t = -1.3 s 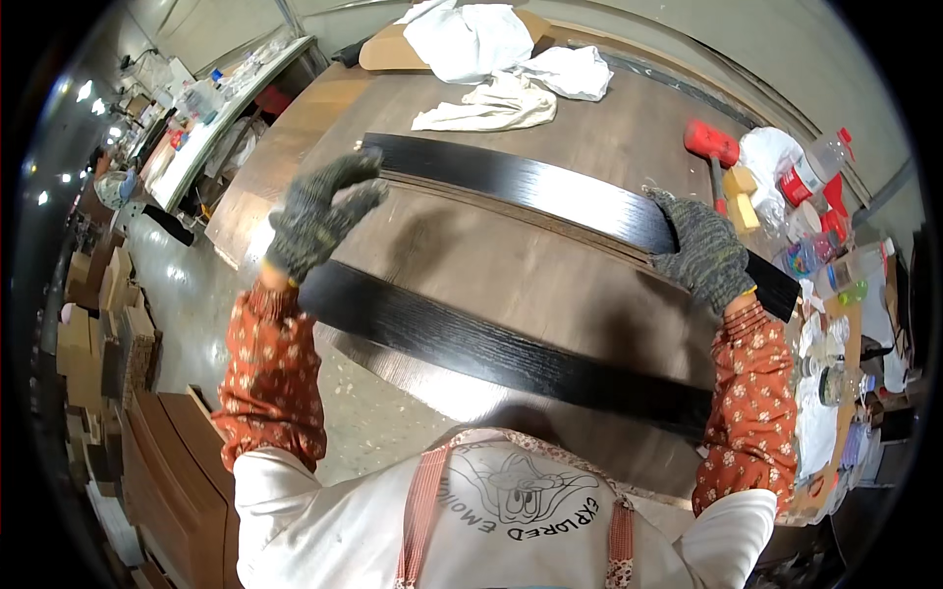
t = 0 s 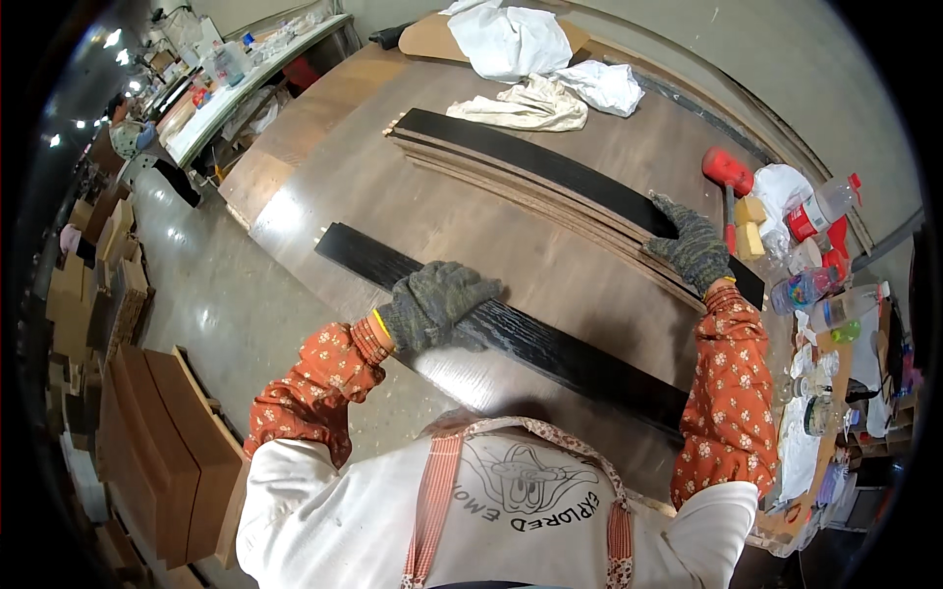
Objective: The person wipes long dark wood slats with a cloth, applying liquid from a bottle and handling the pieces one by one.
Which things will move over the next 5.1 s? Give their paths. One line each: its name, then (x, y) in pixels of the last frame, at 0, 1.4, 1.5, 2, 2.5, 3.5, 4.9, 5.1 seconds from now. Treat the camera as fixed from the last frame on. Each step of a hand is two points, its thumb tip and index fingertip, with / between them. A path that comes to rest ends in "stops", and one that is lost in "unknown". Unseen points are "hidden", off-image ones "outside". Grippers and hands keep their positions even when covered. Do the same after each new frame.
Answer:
white wiping cloth: (815, 368) (815, 368) (815, 368) (815, 368) (815, 368) (815, 368) (772, 302) (776, 298)
left hand: (479, 346)/(501, 284) (441, 126)/(413, 105) (449, 127)/(419, 104) (444, 127)/(401, 93) (445, 127)/(402, 93) (392, 173)/(376, 158) (388, 191)/(392, 177) (375, 197)/(380, 185)
right hand: (652, 246)/(657, 197) (640, 255)/(655, 188) (640, 255)/(656, 190) (640, 256)/(656, 191) (640, 256)/(654, 192) (654, 254)/(673, 195) (776, 325)/(788, 297) (776, 319)/(787, 293)

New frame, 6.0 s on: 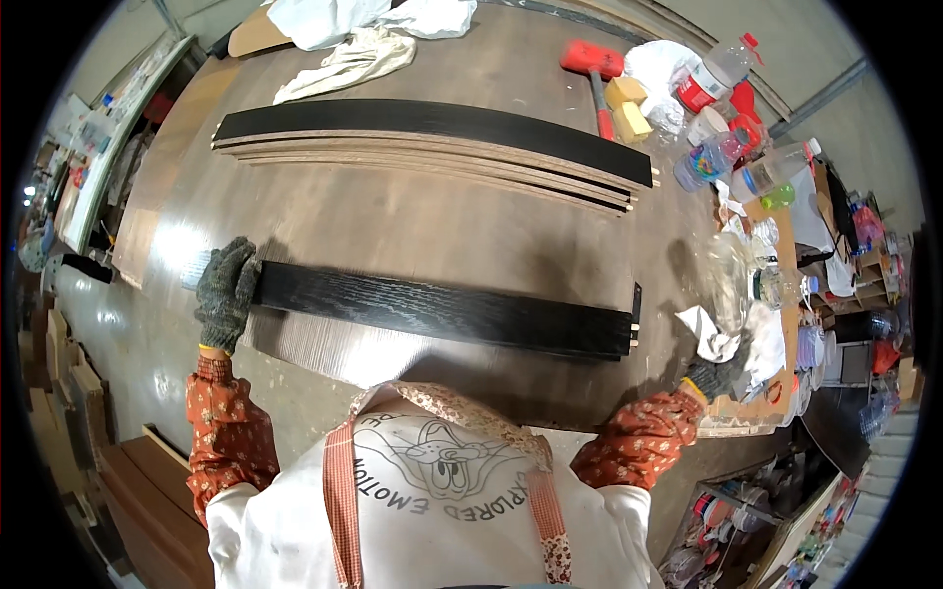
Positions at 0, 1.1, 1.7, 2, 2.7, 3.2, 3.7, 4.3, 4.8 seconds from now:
white wiping cloth: (710, 334) (428, 127) (394, 130) (279, 144) (235, 143) (587, 167) (404, 307) (716, 342) (622, 335)
left hand: (250, 265)/(248, 248) (349, 166)/(356, 114) (279, 151)/(279, 97) (265, 156)/(265, 104) (263, 138)/(263, 105) (267, 158)/(263, 105) (317, 206)/(326, 150) (384, 339)/(379, 272) (370, 334)/(372, 269)
right hand: (730, 337)/(740, 327) (485, 154)/(453, 111) (462, 152)/(419, 112) (349, 150)/(313, 120) (286, 151)/(259, 119) (610, 197)/(605, 153) (433, 317)/(444, 279) (682, 343)/(698, 333) (610, 346)/(631, 324)

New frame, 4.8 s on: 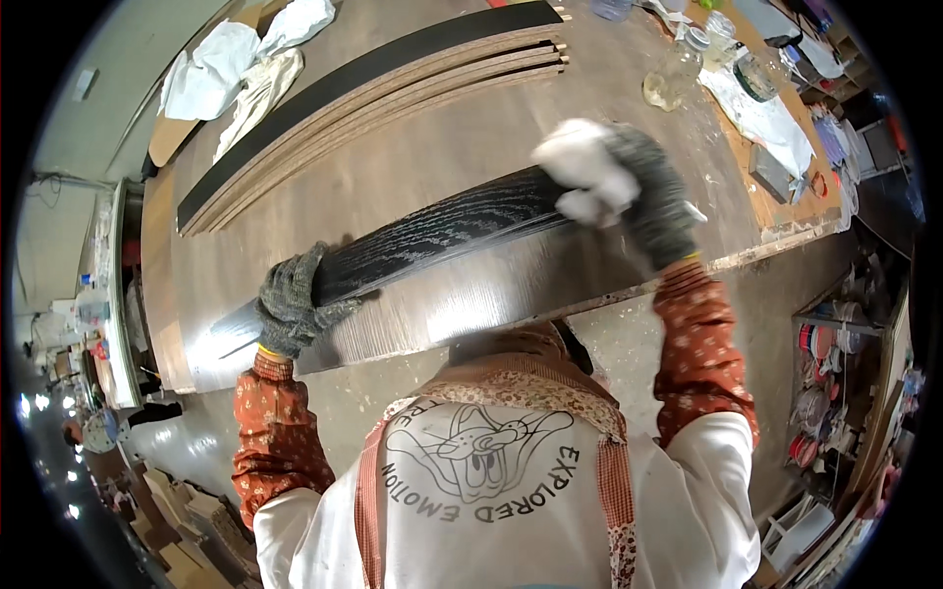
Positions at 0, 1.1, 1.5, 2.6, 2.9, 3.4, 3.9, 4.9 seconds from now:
white wiping cloth: (586, 169) (244, 302) (383, 235) (260, 273) (259, 275) (290, 240) (298, 243) (316, 242)
thin black scraper blade: (624, 141) (624, 141) (624, 141) (624, 141) (627, 184) (628, 264) (660, 239) hidden
left hand: (352, 306)/(320, 248) (262, 317)/(248, 309) (433, 266)/(408, 235) (253, 283)/(238, 277) (250, 285)/(238, 280) (278, 251)/(262, 242) (290, 248)/(281, 236) (319, 249)/(313, 232)
right hand: (591, 192)/(600, 159) (552, 181)/(546, 146) (558, 169)/(551, 142) (640, 166)/(642, 139) (647, 218)/(639, 199) (652, 281)/(636, 249) (657, 237)/(648, 223) (470, 232)/(473, 214)

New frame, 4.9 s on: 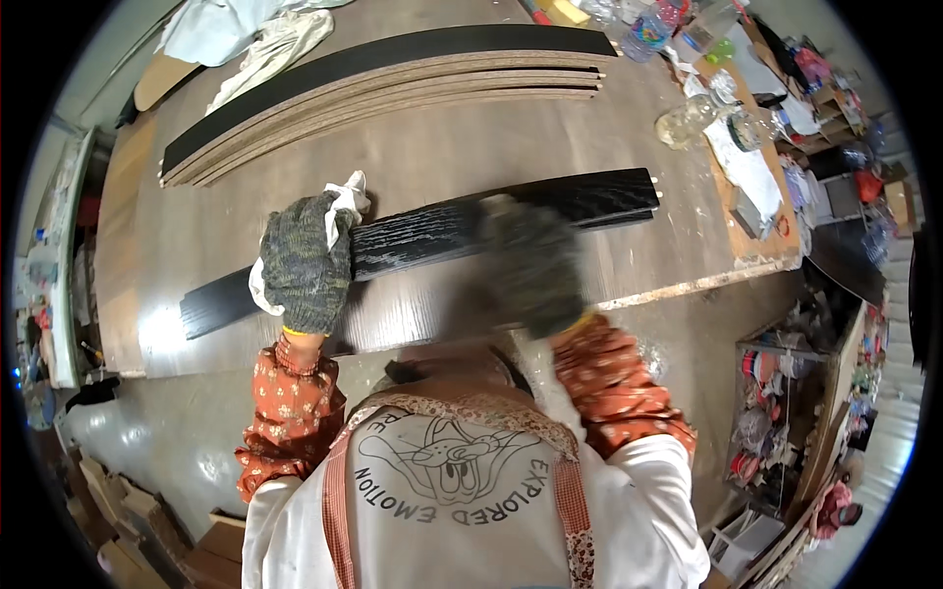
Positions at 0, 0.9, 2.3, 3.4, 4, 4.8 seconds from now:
thin black scraper blade: hidden (593, 219) (590, 213) (588, 214) (641, 204) (696, 196)
right hand: (508, 226)/(512, 209) (589, 231)/(599, 202) (590, 224)/(597, 204) (586, 228)/(595, 210) (483, 222)/(494, 215) (684, 199)/(696, 200)

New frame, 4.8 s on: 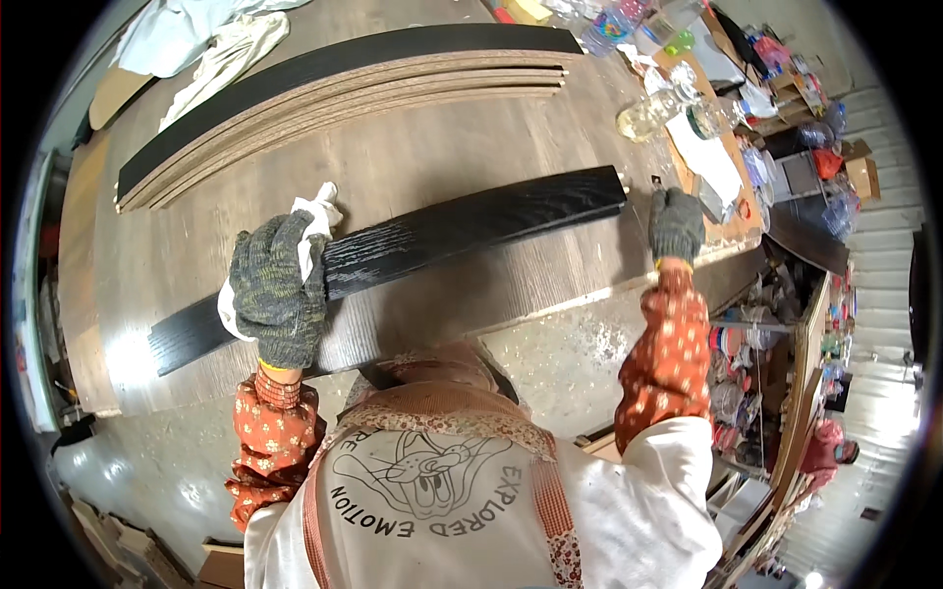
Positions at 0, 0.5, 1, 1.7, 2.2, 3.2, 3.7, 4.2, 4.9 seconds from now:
white wiping cloth: (312, 228) (226, 238) (532, 191) (524, 196) (204, 288) (358, 214) (502, 203) (645, 171) (682, 66)
thin black scraper blade: (657, 187) (628, 160) (631, 180) stops
left hand: (307, 239)/(298, 220) (216, 283)/(194, 264) (550, 236)/(545, 206) (525, 220)/(524, 203) (227, 310)/(214, 293) (275, 281)/(231, 220) (331, 309)/(291, 241) (318, 310)/(281, 244) (328, 304)/(299, 247)
right hand: (646, 191)/(658, 191) (629, 167)/(633, 162) (570, 173)/(559, 154) (562, 174)/(553, 159) (586, 160)/(573, 157) (382, 209)/(392, 173) (516, 200)/(532, 187) (644, 192)/(680, 169) (695, 87)/(708, 65)

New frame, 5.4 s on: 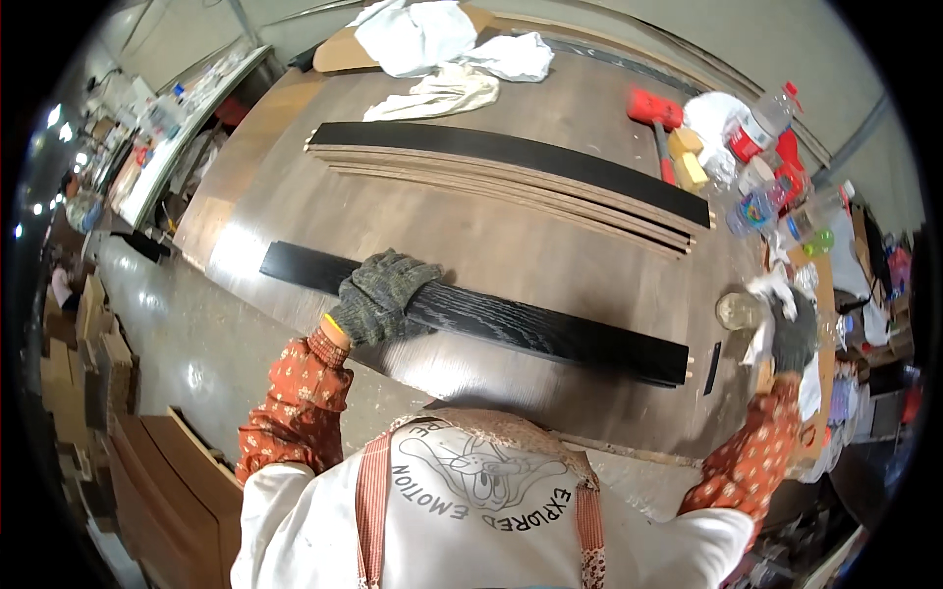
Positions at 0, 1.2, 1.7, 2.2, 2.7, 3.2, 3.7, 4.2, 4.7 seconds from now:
white wiping cloth: (769, 302) (771, 200) (350, 135) (454, 148) (537, 165) (411, 143) (396, 137) (685, 220) (430, 144)
left hand: (429, 322)/(438, 268) (305, 185)/(300, 143) (362, 159)/(363, 108) (353, 163)/(353, 108) (350, 168)/(353, 113) (346, 166)/(353, 115) (345, 165)/(353, 115) (342, 171)/(350, 123) (350, 169)/(359, 120)
right hand: (782, 305)/(792, 290) (769, 214)/(791, 188) (371, 147)/(361, 118) (449, 173)/(455, 140) (524, 192)/(540, 162) (405, 170)/(418, 141) (405, 158)/(416, 130) (676, 202)/(711, 206) (439, 167)/(444, 138)

